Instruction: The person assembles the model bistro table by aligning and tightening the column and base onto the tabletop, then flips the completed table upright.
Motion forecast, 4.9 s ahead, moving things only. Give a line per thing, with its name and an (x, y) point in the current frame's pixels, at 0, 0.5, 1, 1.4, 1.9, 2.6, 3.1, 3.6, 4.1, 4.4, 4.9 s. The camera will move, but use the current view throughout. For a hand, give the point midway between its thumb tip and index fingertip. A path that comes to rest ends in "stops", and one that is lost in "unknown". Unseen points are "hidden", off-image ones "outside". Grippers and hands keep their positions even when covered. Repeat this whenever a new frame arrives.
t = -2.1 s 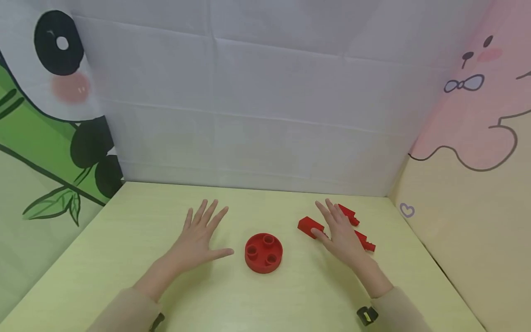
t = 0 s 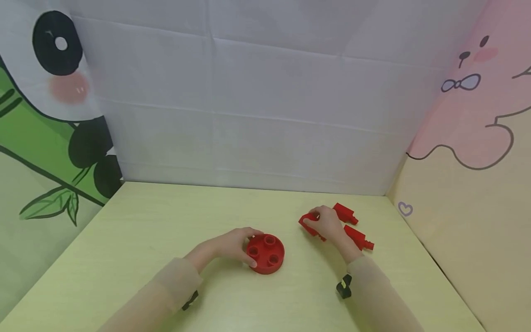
red table leg with threaded tip: (310, 225) (309, 219) (301, 220) (291, 226) (281, 242) (276, 247) stops
right hand: (299, 217) (300, 209) (297, 211) (290, 221) (280, 237) (275, 244) (269, 242) (267, 243) (267, 238) (267, 233) (268, 239)

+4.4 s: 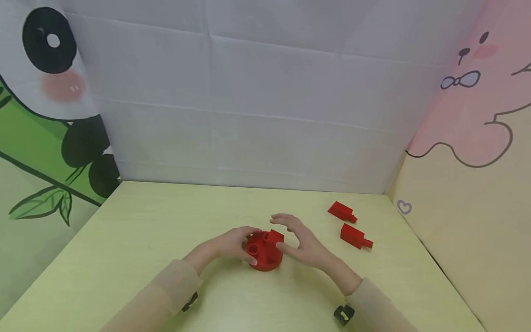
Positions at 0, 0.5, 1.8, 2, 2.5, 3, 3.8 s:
right hand: (266, 232) (266, 238) (273, 232) (274, 236) (276, 239) (275, 245) (274, 245)

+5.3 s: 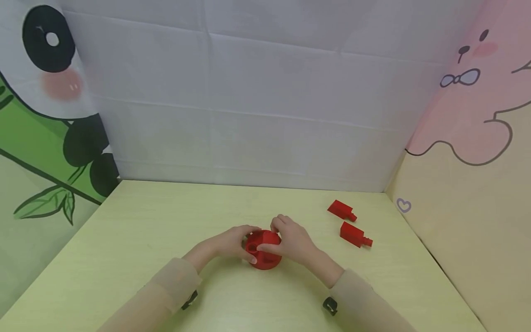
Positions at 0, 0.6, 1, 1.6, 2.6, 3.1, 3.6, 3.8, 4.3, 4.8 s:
right hand: (260, 241) (261, 240) (262, 241) (266, 238) (273, 238) (273, 240) (272, 247) (268, 248) (268, 248) (284, 237)

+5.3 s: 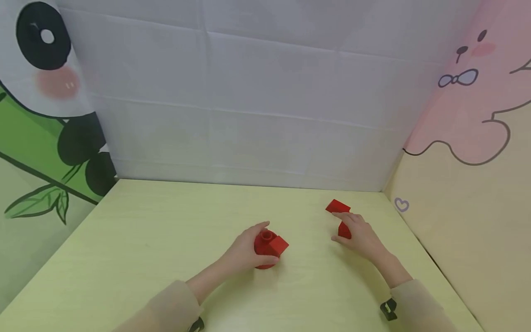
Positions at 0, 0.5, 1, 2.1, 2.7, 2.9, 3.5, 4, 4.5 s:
red round tabletop with three sockets: (263, 249) (263, 249) (265, 248) (264, 248) (264, 246) (262, 246) (260, 243) stops
red table leg with threaded tip: (276, 247) (277, 246) (276, 246) (266, 248) (259, 247) (254, 246) (249, 240) (247, 235) (245, 234)
red table leg with threaded tip: (345, 231) (349, 233) (348, 233) (322, 210) (302, 210) (293, 213) (279, 226) (277, 231) (276, 233)
left hand: (266, 238) (274, 243) (273, 244) (259, 246) (251, 243) (247, 242) (241, 233) (238, 226) (238, 227)
right hand: (324, 225) (334, 226) (333, 225) (313, 199) (299, 204) (293, 208) (279, 224) (275, 229) (276, 231)

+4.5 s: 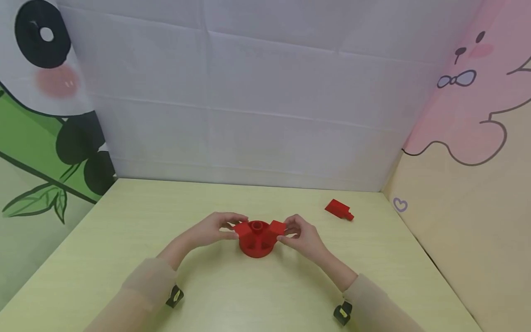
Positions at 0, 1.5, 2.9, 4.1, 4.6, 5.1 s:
right hand: (274, 231) (270, 229) (262, 226) (259, 229) (260, 227) (260, 223)

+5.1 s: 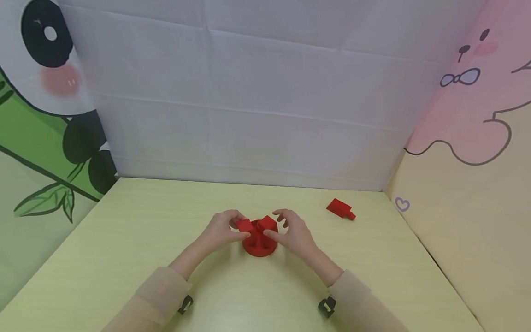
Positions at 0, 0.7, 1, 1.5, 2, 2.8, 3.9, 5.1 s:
right hand: (262, 222) (260, 225) (261, 225) (265, 226) (267, 225) (268, 224) (268, 233) (268, 232)

